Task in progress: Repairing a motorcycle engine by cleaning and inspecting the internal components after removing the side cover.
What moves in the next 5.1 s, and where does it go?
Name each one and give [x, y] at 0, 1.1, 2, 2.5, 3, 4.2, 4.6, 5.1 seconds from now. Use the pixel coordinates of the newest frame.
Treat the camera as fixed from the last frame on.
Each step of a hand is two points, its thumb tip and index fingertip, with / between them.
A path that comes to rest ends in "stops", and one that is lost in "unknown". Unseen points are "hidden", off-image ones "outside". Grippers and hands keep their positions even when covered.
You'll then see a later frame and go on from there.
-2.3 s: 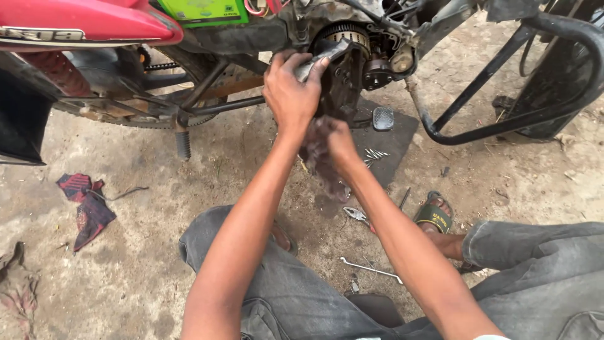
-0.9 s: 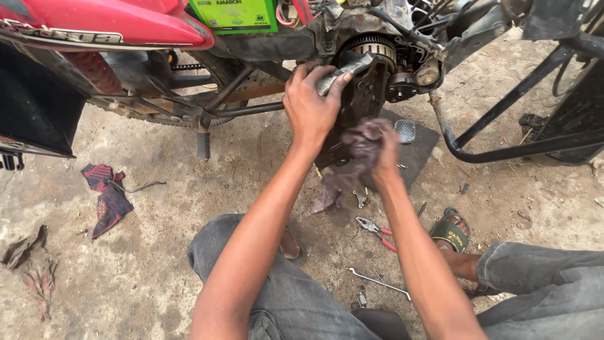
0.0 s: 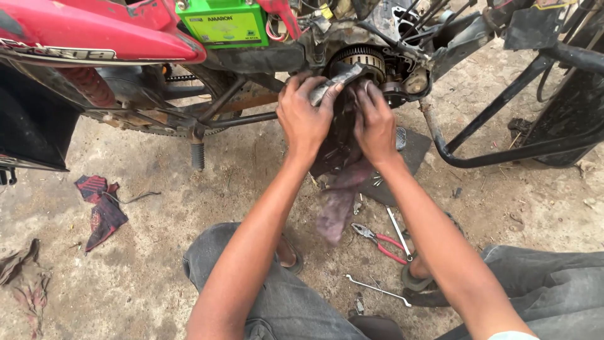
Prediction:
metal engine side cover: [340, 118] [342, 120] [345, 125] [342, 124] [346, 123] [341, 117] [343, 117] [343, 106]
dirty mauve rag: [345, 184] [354, 164] [358, 181] [365, 180] [378, 143] [347, 169] [355, 155] [347, 152]
left hand: [337, 86]/[322, 79] [335, 88]/[319, 81] [338, 91]/[319, 80] [338, 99]/[318, 78] stops
right hand: [363, 105]/[360, 86] [371, 134]/[357, 111] [362, 152]/[352, 131] [369, 136]/[360, 117] [410, 103]/[398, 105] [349, 148]/[345, 124] [352, 128]/[353, 114] [347, 142]/[335, 125]

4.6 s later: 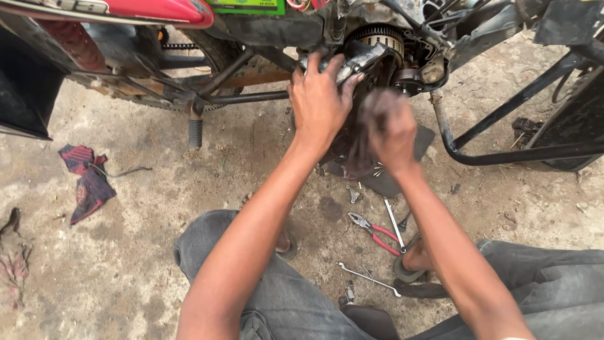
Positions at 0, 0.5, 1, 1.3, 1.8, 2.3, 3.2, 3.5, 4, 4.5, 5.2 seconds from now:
metal engine side cover: [359, 99] [360, 86] [364, 106] [360, 96] [363, 98] [351, 102] [351, 127] [391, 161] [546, 152] [569, 65] [448, 38]
dirty mauve rag: [364, 142] [356, 138] [365, 158] [360, 158] [364, 139] [355, 137] [428, 191] [451, 195] [489, 153] [562, 73] [544, 129]
left hand: [357, 79]/[339, 54] [355, 76]/[337, 53] [357, 80]/[339, 57] [346, 66]/[340, 53] [343, 66]/[340, 56] [337, 64]/[335, 54] [295, 96]/[304, 69] [311, 117]/[310, 93] [357, 163]/[352, 77] [358, 141]/[357, 53] [361, 70]/[326, 31]
right hand: [364, 114]/[367, 99] [357, 128]/[347, 109] [370, 148]/[370, 143] [368, 84]/[386, 62] [368, 75]/[376, 60] [369, 65]/[395, 45] [446, 185]/[447, 165] [455, 200]/[450, 148] [492, 205]/[503, 125] [536, 177]/[565, 91] [492, 145]/[518, 64]

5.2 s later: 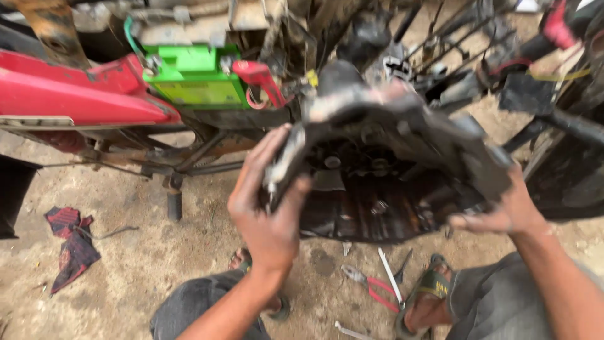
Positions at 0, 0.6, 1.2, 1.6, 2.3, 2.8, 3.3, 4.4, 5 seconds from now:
metal engine side cover: [382, 165] [356, 273] [326, 292] stops
dirty mauve rag: [505, 202] [504, 221] [408, 301] [450, 277] [460, 245] [477, 253] [455, 244] [407, 262] [412, 280]
steel bolt: hidden hidden hidden hidden hidden hidden hidden [383, 236] [398, 258]
left hand: [314, 174]/[283, 133] [329, 244]/[322, 230] [312, 271]/[308, 256] [311, 270]/[310, 257] [323, 262]/[311, 252] [333, 223]/[334, 219] [341, 215]/[339, 215] [383, 232]/[387, 225] [398, 263]/[408, 249]
right hand: [456, 221]/[473, 144] [491, 233]/[490, 214] [424, 300]/[409, 285] [450, 258]/[440, 257] [487, 253]/[476, 247] [493, 240]/[485, 235] [480, 257]/[458, 243] [403, 258]/[404, 229] [416, 265]/[410, 270]

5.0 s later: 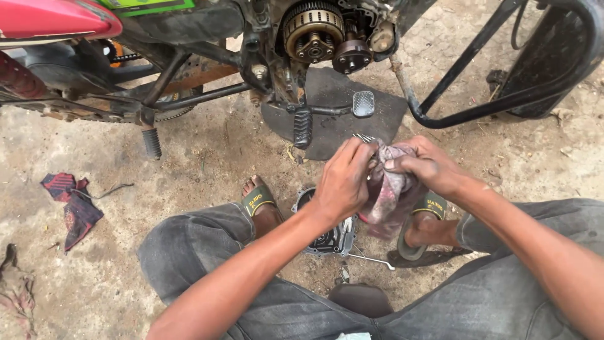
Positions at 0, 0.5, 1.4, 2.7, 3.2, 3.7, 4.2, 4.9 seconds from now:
dirty mauve rag: [389, 184] [378, 170] [438, 138] [400, 180] [394, 185] [386, 168] [459, 181] [447, 143]
steel bolt: [372, 162] [362, 174] hidden hidden hidden hidden hidden hidden
steel bolt: hidden hidden hidden [386, 167] [377, 171] [371, 156] [370, 154] hidden
left hand: [371, 166]/[377, 149] [364, 165]/[368, 182] [325, 153]/[321, 151] [383, 161]/[382, 152] [366, 175]/[375, 160] [366, 151]/[369, 168] [362, 158]/[360, 152] [327, 150]/[322, 150]
right hand: [391, 168]/[388, 175] [397, 177]/[389, 160] [463, 143]/[464, 133] [394, 173]/[383, 165] [388, 174]/[377, 171] [396, 158]/[387, 153] [463, 157]/[451, 147] [455, 142]/[456, 137]

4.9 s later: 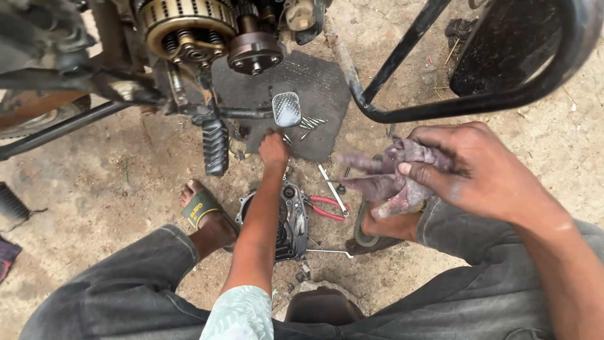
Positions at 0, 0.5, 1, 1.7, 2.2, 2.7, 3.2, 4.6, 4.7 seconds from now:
dirty mauve rag: [401, 175] [396, 162] [349, 186] [332, 225] [329, 206] [321, 241] [401, 188] [371, 226] [414, 207]
steel bolt: hidden hidden [331, 199] hidden hidden hidden [288, 207] [304, 184] [312, 180]
left hand: [284, 142]/[279, 141] [296, 144]/[298, 139] [324, 203]/[328, 190] [305, 230]/[309, 215] [297, 224]/[301, 203] [308, 227]/[294, 224] [267, 208]/[269, 225] [287, 170]/[292, 200] [305, 170]/[297, 192]
right hand: [411, 175]/[413, 165] [402, 164]/[405, 156] [342, 217]/[338, 189] [326, 228]/[327, 217] [325, 214]/[324, 203] [324, 238]/[324, 219] [416, 190]/[413, 178] [378, 218]/[380, 217] [422, 202]/[421, 187]

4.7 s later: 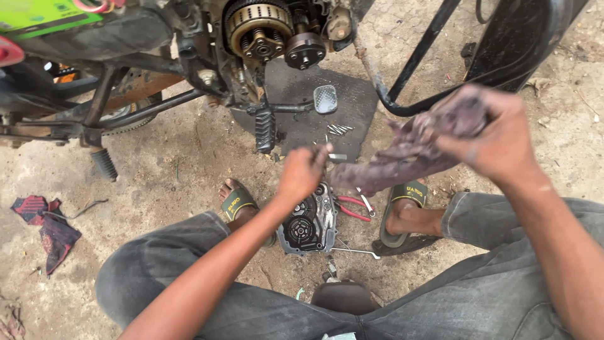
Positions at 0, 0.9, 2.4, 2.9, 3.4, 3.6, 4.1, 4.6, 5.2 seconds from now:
dirty mauve rag: [425, 146] [443, 116] [358, 191] [358, 172] [357, 186] [363, 183] [393, 161] [411, 104] [426, 163]
steel bolt: hidden hidden [344, 172] [335, 164] [337, 167] [333, 171] [331, 160] [333, 179] hidden
left hand: [330, 147]/[323, 168] [319, 134]/[314, 126] [338, 186]/[338, 167] [328, 158]/[326, 167] [331, 172]/[333, 156] [331, 164]/[324, 173] [312, 146]/[317, 177] [324, 169]/[321, 179] [319, 151]/[318, 146]
right hand: [431, 143]/[430, 128] [437, 129]/[443, 105] [360, 181]/[357, 171] [349, 179]/[344, 158] [358, 172]/[361, 157] [357, 188]/[355, 167] [428, 148]/[434, 126] [454, 74]/[473, 60] [428, 161]/[412, 151]

